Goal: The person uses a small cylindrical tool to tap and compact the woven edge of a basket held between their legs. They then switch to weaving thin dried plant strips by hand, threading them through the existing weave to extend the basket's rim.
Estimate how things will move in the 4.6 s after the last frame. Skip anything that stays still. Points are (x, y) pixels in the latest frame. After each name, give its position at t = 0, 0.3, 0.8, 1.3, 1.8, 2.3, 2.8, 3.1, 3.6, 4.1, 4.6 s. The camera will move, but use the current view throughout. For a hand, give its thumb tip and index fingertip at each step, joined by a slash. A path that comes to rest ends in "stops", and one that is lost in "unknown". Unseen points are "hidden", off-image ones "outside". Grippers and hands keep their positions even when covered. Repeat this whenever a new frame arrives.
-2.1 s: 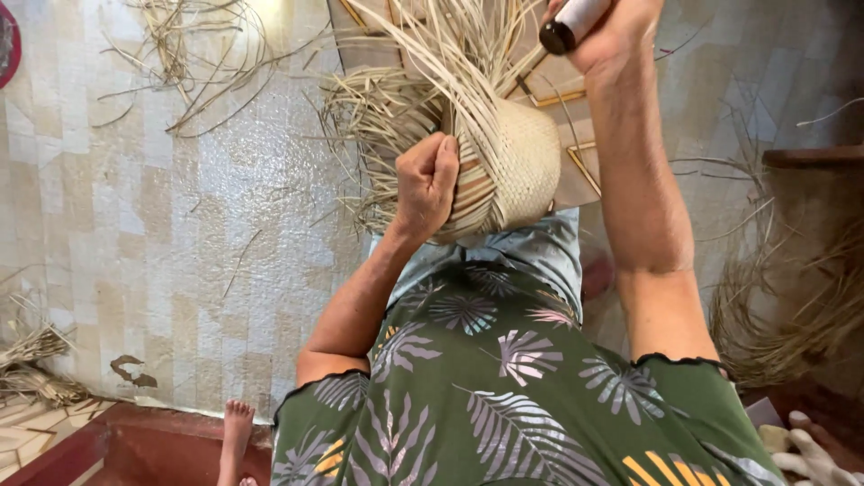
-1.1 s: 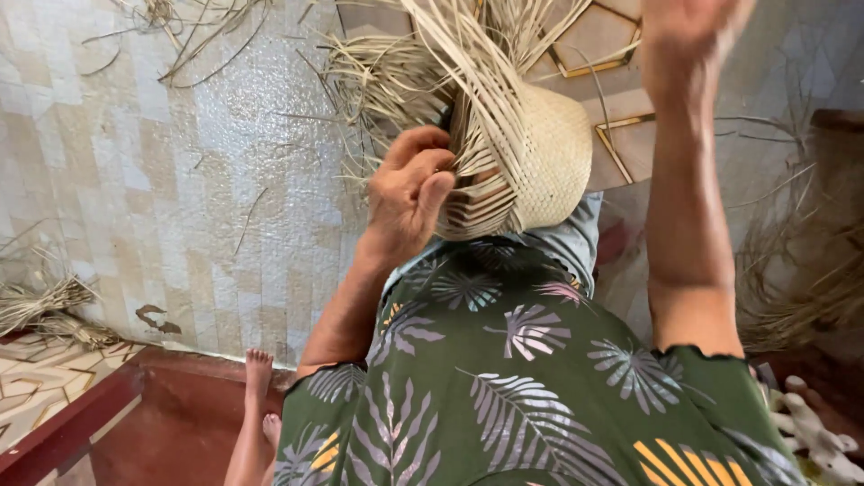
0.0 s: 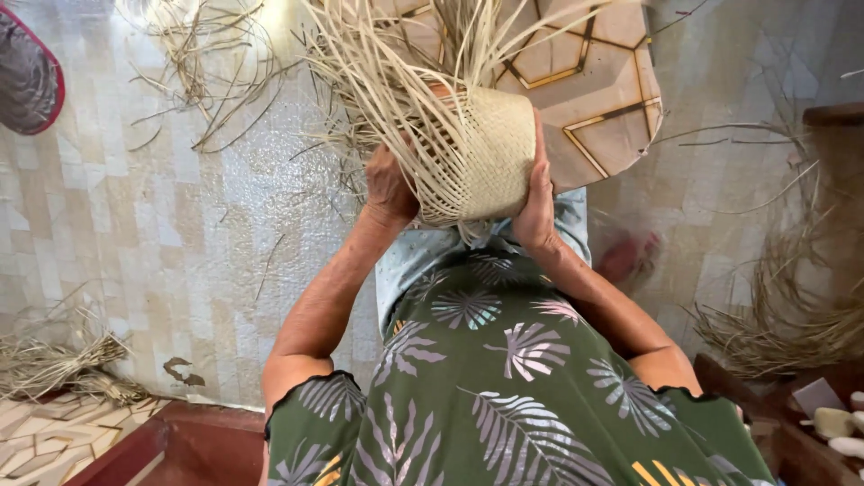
partly woven straw basket: (473, 153) (477, 154) (475, 146) (471, 142) (472, 141) (465, 146) (465, 168) (467, 183) (471, 193) (472, 178) (468, 179)
left hand: (435, 147)/(420, 139) (427, 150)/(416, 146) (430, 145)/(417, 146) (418, 135)/(419, 134) (418, 133)/(418, 136) (417, 136)/(415, 147) (409, 157)/(412, 153) (403, 225)/(396, 199) (444, 231)/(425, 206) (440, 207)/(425, 178) (419, 213)/(421, 166)
right hand: (546, 162)/(539, 111) (556, 157)/(522, 132) (498, 105)/(498, 102) (486, 95)/(486, 95) (485, 92)/(487, 92) (481, 114)/(483, 98) (509, 142)/(502, 139) (491, 203)/(502, 193) (496, 205)/(501, 196) (490, 203)/(485, 203) (485, 211)/(474, 200)

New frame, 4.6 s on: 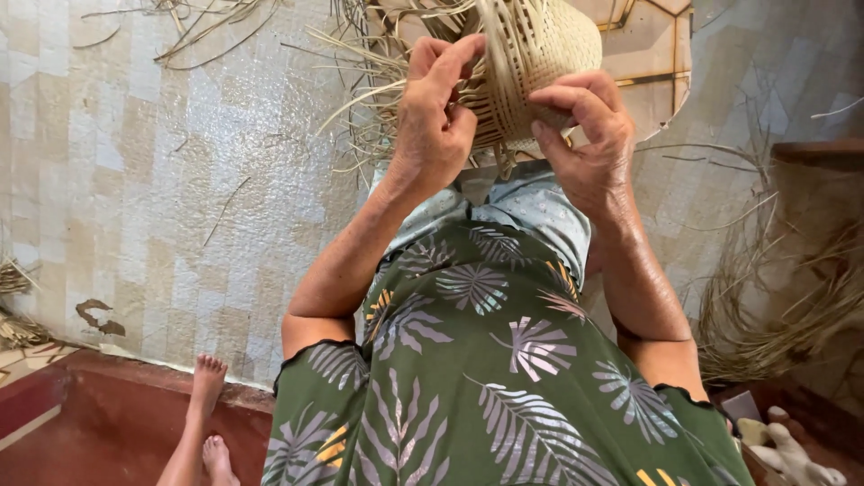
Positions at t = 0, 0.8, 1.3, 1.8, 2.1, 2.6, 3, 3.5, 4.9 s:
partly woven straw basket: (529, 70) (523, 59) (522, 60) (517, 61) (527, 61) (532, 61) (541, 57) (540, 43) (551, 39)
left hand: (458, 110)/(481, 40) (450, 87)/(476, 30) (467, 89)/(491, 51) (494, 132)/(472, 121) (490, 133)/(465, 127) (531, 127)/(474, 94) (504, 118)/(493, 113) (493, 106)/(482, 103) (515, 100)/(506, 76)
right hand: (536, 118)/(532, 97) (519, 90)/(513, 83) (489, 88)/(500, 91) (513, 102)/(523, 111) (521, 165)/(531, 158) (636, 161)/(634, 172) (687, 96)/(785, 97) (533, 95)/(556, 75) (554, 82)/(570, 70)

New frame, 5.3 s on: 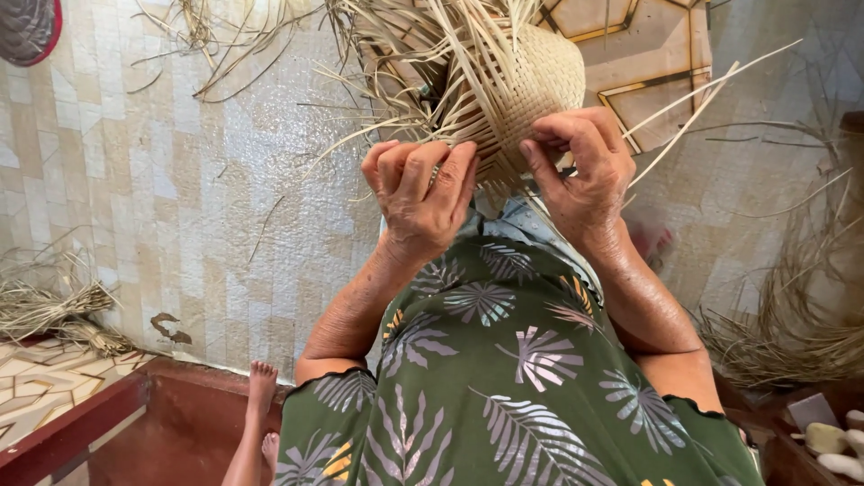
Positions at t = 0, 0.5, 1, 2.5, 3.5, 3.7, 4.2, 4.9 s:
partly woven straw basket: (513, 97) (509, 98) (512, 98) (505, 103) (504, 108) stops
left hand: (478, 159)/(468, 150) (478, 156)/(470, 161) (496, 140)/(488, 134) (495, 152)/(486, 149) (492, 167)/(499, 149) (465, 170)/(460, 150) (460, 158)/(426, 93) (463, 161)/(435, 157)
right hand: (521, 135)/(537, 124) (521, 135)/(537, 124) (525, 136)/(537, 127) (507, 122)/(514, 118) (611, 137)/(709, 72) (570, 129)/(572, 119) (515, 142)/(513, 126) (511, 140)/(495, 131)

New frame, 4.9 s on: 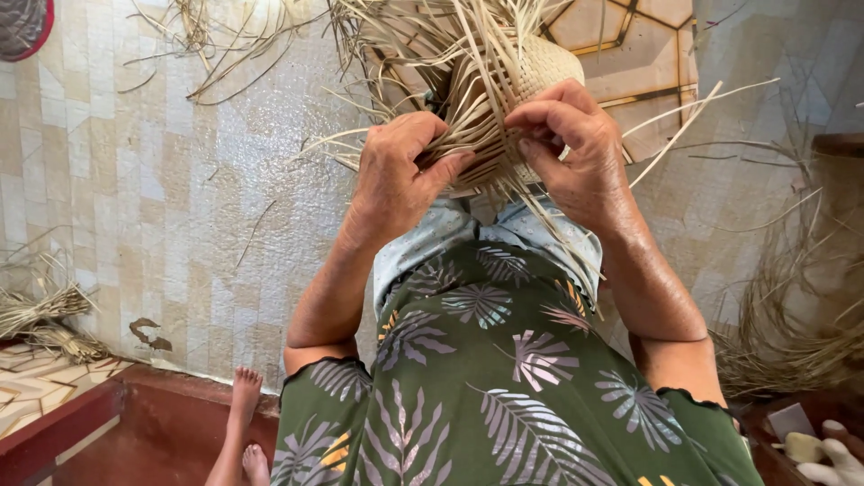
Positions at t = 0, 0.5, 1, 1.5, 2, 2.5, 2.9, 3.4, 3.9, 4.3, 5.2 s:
left hand: (475, 154)/(447, 150) (470, 147)/(432, 119) (503, 165)/(500, 124) (419, 250)/(416, 242) (410, 249)/(409, 247) (319, 297)/(316, 314) (288, 158)/(153, 240) (499, 153)/(491, 135) (499, 143)/(473, 151) (496, 136)/(470, 153) (461, 138)/(464, 158)
right hand: (520, 136)/(506, 126) (519, 140)/(518, 138) (513, 145)/(518, 141) (505, 134)/(502, 133) (504, 148)/(512, 144) (503, 140)/(497, 132) (530, 135)/(526, 93) (517, 144)/(531, 91) (517, 139)/(538, 91) (537, 139)/(540, 91) (469, 86)/(491, 84)

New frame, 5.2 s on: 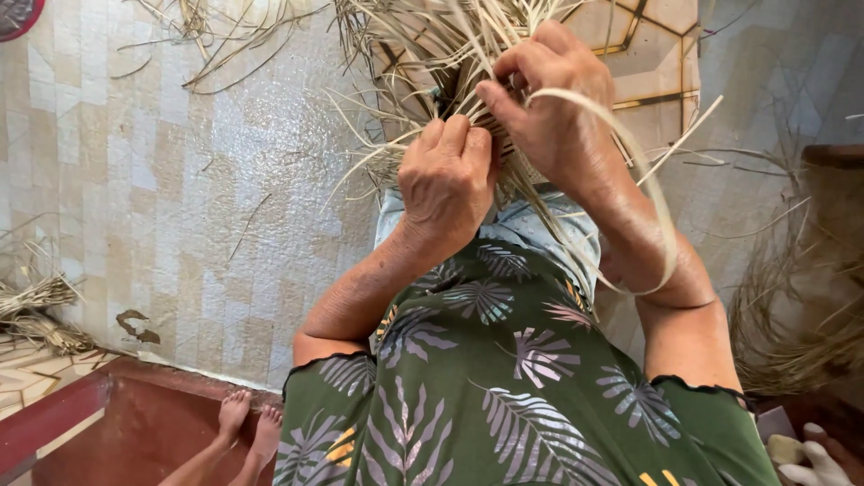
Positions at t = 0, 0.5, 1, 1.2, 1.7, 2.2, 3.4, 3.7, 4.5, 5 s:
left hand: (472, 134)/(475, 154) (497, 135)/(475, 149) (514, 135)/(475, 151) (512, 135)/(474, 149) (513, 137)/(474, 152) (522, 135)/(473, 151) (525, 134)/(465, 148) (520, 139)/(452, 120) (499, 86)/(414, 24) (524, 138)/(495, 137)
right hand: (482, 82)/(504, 81) (514, 134)/(524, 127) (533, 143)/(529, 142) (508, 109)/(501, 108) (510, 96)/(523, 101) (533, 186)/(525, 184) (528, 115)/(502, 136) (541, 130)/(551, 129) (525, 151)/(534, 117) (536, 150)/(552, 84)

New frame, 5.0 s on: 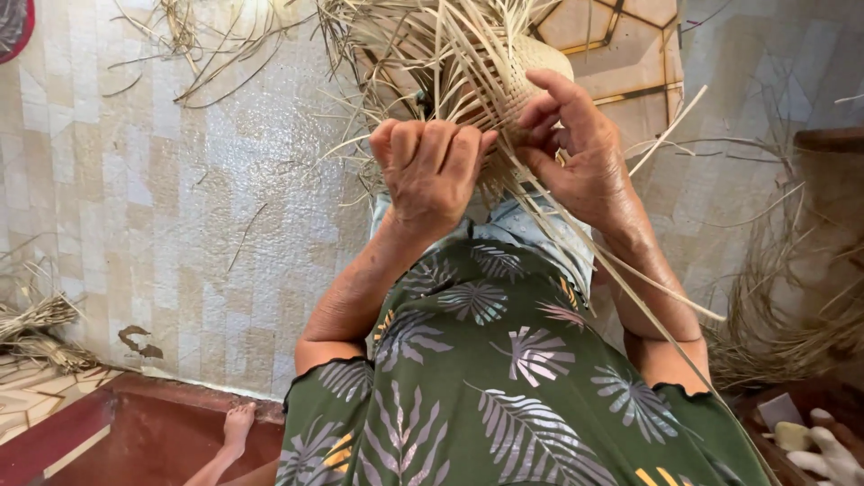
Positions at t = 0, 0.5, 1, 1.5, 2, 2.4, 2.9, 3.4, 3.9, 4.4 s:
left hand: (503, 136)/(474, 136) (483, 131)/(461, 149) (476, 132)/(457, 152) (479, 132)/(459, 147) (488, 127)/(449, 158) (489, 124)/(447, 155) (494, 129)/(449, 154) (491, 130)/(450, 155) (497, 128)/(452, 153) (489, 128)/(450, 152)
right hand: (518, 147)/(528, 81) (494, 155)/(498, 122) (486, 111)/(487, 108) (453, 97)/(466, 54) (518, 161)/(526, 159) (518, 165)/(513, 160) (490, 102)/(479, 96) (496, 67)/(500, 75) (483, 51)/(491, 63) (542, 92)/(543, 99)

